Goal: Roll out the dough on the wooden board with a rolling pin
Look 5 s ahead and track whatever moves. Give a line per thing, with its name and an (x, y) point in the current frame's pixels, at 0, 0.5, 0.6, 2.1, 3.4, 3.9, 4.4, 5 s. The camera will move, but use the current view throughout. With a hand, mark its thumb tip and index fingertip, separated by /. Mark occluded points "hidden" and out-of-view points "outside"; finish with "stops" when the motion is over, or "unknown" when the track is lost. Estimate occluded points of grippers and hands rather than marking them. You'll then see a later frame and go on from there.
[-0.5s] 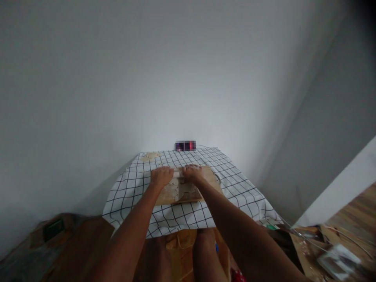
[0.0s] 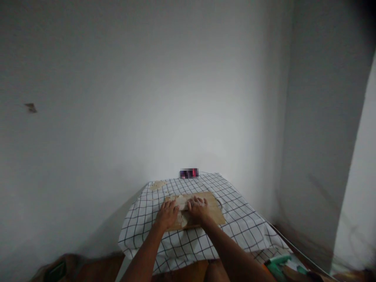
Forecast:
pale wooden rolling pin: (183, 207) (184, 206) (184, 206) (186, 196) (185, 199) (184, 201) (183, 204) (183, 219)
left hand: (175, 211)/(179, 209) (178, 207)/(178, 203) (177, 204)/(178, 202) (179, 187)/(175, 189) (178, 195)/(178, 197) (179, 196)/(179, 199) (180, 204)/(180, 199) (181, 221)/(179, 208)
right hand: (189, 204)/(189, 202) (189, 203)/(188, 204) (189, 201)/(188, 203) (190, 185)/(193, 186) unknown

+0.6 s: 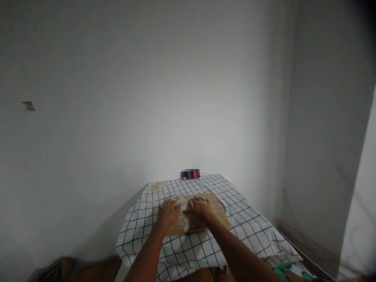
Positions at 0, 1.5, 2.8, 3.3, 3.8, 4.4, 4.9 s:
pale wooden rolling pin: (185, 208) (186, 197) (186, 200) (185, 202) (185, 206) (185, 222) (186, 218)
left hand: (178, 206)/(179, 204) (179, 188)/(175, 190) (179, 196)/(179, 198) (180, 197)/(180, 200) (182, 205)/(181, 200) (183, 224)/(180, 210) (179, 224)/(181, 216)
right hand: (190, 203)/(189, 205) (191, 186)/(194, 186) unknown

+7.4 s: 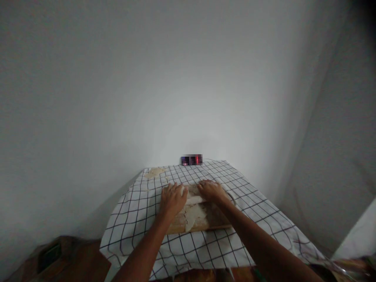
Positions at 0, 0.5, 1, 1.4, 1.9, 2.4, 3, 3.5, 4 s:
left hand: (185, 190)/(184, 187) (185, 185)/(182, 189) (182, 199)/(185, 193) (183, 202)/(183, 194) (183, 200)/(185, 193) (183, 186)/(183, 189) (184, 188)/(183, 191) (185, 196)/(186, 192) (186, 199)/(185, 194)
right hand: (200, 186)/(199, 189) (200, 183)/(201, 185) (202, 188)/(201, 189) (205, 197)/(203, 199) (204, 194)/(202, 197) (199, 183)/(201, 185) (200, 185)/(201, 188) unknown

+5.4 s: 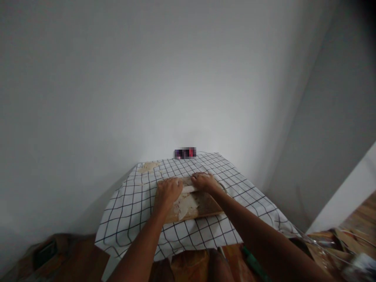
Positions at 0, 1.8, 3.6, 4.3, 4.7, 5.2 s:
left hand: (178, 181)/(177, 183) (180, 183)/(180, 184) (181, 184)/(181, 183) (182, 193)/(182, 189) unknown
right hand: (193, 177)/(194, 179) (195, 181)/(194, 182) (195, 181)/(194, 182) (197, 190)/(195, 191) (196, 182)/(195, 184) (193, 175)/(195, 180)

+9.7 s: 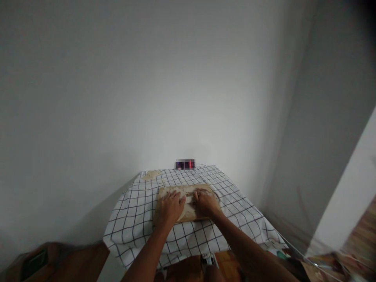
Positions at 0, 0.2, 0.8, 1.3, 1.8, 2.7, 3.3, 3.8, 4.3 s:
left hand: (183, 197)/(182, 194) (183, 192)/(182, 192) (183, 189)/(181, 191) (184, 195)/(182, 193) (183, 195)/(182, 193) (183, 192)/(182, 192) (183, 194)/(182, 192) (183, 190)/(181, 191) (183, 194)/(182, 192)

